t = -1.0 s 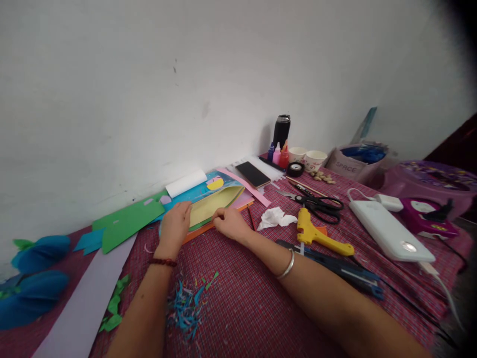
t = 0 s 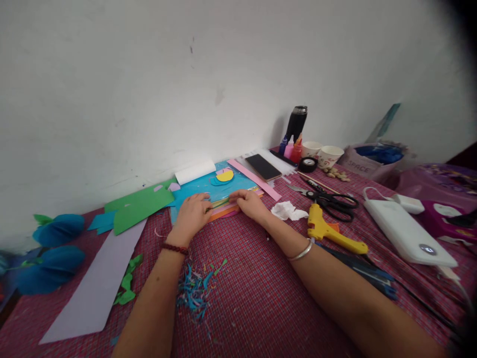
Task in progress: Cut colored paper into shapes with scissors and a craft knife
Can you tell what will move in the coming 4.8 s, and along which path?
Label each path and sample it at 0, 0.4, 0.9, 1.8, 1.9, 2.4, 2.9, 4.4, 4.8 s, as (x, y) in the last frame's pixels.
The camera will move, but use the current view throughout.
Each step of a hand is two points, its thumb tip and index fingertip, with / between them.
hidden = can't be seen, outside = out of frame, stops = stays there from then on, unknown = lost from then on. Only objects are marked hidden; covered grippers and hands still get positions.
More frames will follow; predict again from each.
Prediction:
left hand: (212, 210)/(212, 210) (207, 201)/(209, 201) (206, 204)/(213, 200) (206, 201)/(210, 195) (204, 201)/(210, 195) (204, 202)/(210, 195) (204, 202)/(210, 196) (203, 197)/(207, 195) (205, 198)/(208, 196)
right hand: (239, 202)/(228, 197) (237, 204)/(228, 204) (236, 207)/(226, 206) (236, 209)/(222, 205) (236, 210)/(221, 206) (235, 210)/(224, 204) (234, 209)/(224, 202) (228, 208)/(218, 204) (229, 209)/(219, 203)

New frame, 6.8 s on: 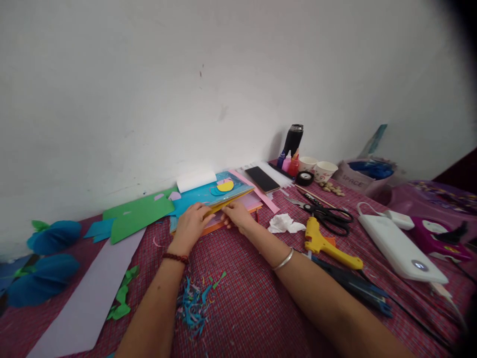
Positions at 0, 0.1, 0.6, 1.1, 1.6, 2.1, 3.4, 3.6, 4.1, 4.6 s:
yellow paper sheet: (226, 203) (226, 204) (226, 204) (226, 202) (227, 203) (229, 204) (242, 238) (298, 277) outside outside
stack of colored paper: (213, 197) (213, 198) (213, 197) (214, 198) (213, 198) (214, 197) (216, 191) (218, 206) stops
left hand: (214, 215)/(212, 213) (213, 215)/(212, 213) (210, 214)/(212, 212) (210, 211)/(210, 213) (210, 210)/(210, 213) (211, 210)/(210, 209) (217, 207)/(216, 206) (231, 205)/(223, 198) outside unknown
right hand: (221, 209)/(222, 212) (221, 209)/(222, 212) (220, 211)/(221, 213) (221, 211)/(222, 214) (221, 210)/(218, 212) (222, 208)/(218, 210) (267, 226)/(275, 251) (323, 257)/(321, 292) outside outside

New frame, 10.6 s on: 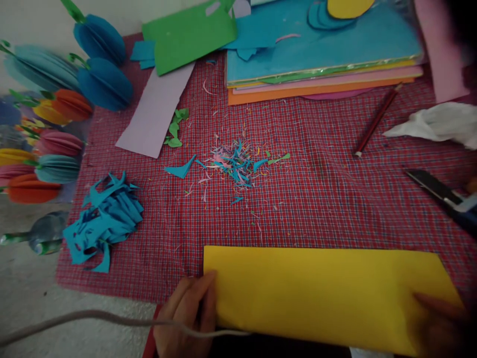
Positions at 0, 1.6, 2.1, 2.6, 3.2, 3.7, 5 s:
yellow paper sheet: (324, 295) (324, 277) (301, 276) (295, 279) (320, 280) (304, 293) (281, 269)

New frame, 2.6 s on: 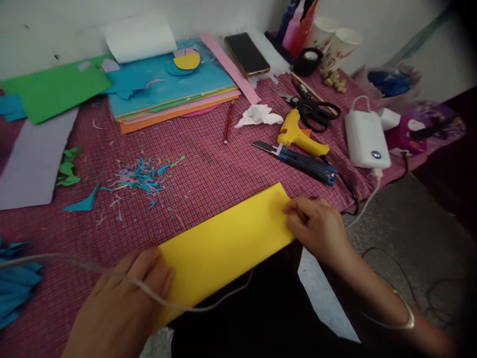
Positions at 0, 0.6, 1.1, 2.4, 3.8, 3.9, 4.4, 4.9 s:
yellow paper sheet: (222, 249) (229, 236) (217, 250) (209, 248) (171, 297) (22, 331) hidden outside
blue and black craft knife: (298, 161) (298, 161) (298, 161) (298, 161) (298, 161) (298, 161) (298, 161) (282, 155)
right hand: (295, 214)/(286, 214) (295, 212)/(283, 210) (297, 214)/(286, 210) (263, 218)/(258, 188) (305, 249)/(277, 237) (307, 277)/(275, 257) (229, 255)/(223, 265) (305, 173)/(296, 162)

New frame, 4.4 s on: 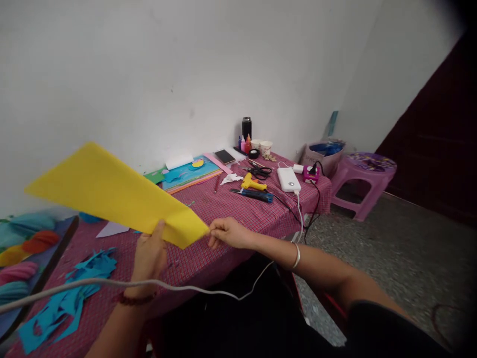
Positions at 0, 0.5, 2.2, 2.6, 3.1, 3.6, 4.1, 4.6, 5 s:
yellow paper sheet: (119, 194) (127, 195) hidden (145, 211) (168, 277) (162, 267) (167, 263) (166, 264) (159, 266)
blue and black craft knife: (254, 195) (246, 194) (211, 247) (223, 253) (247, 290) (238, 280) (240, 276) stops
left hand: (162, 220)/(163, 215) (149, 207)/(149, 199) unknown
right hand: (213, 232)/(210, 236) (254, 198)/(251, 195) (210, 238)/(202, 244) (223, 242)/(216, 255) (248, 285)/(237, 291) (237, 274)/(229, 279) (238, 271)/(232, 274) (240, 270)/(234, 274) (238, 276)/(230, 280)

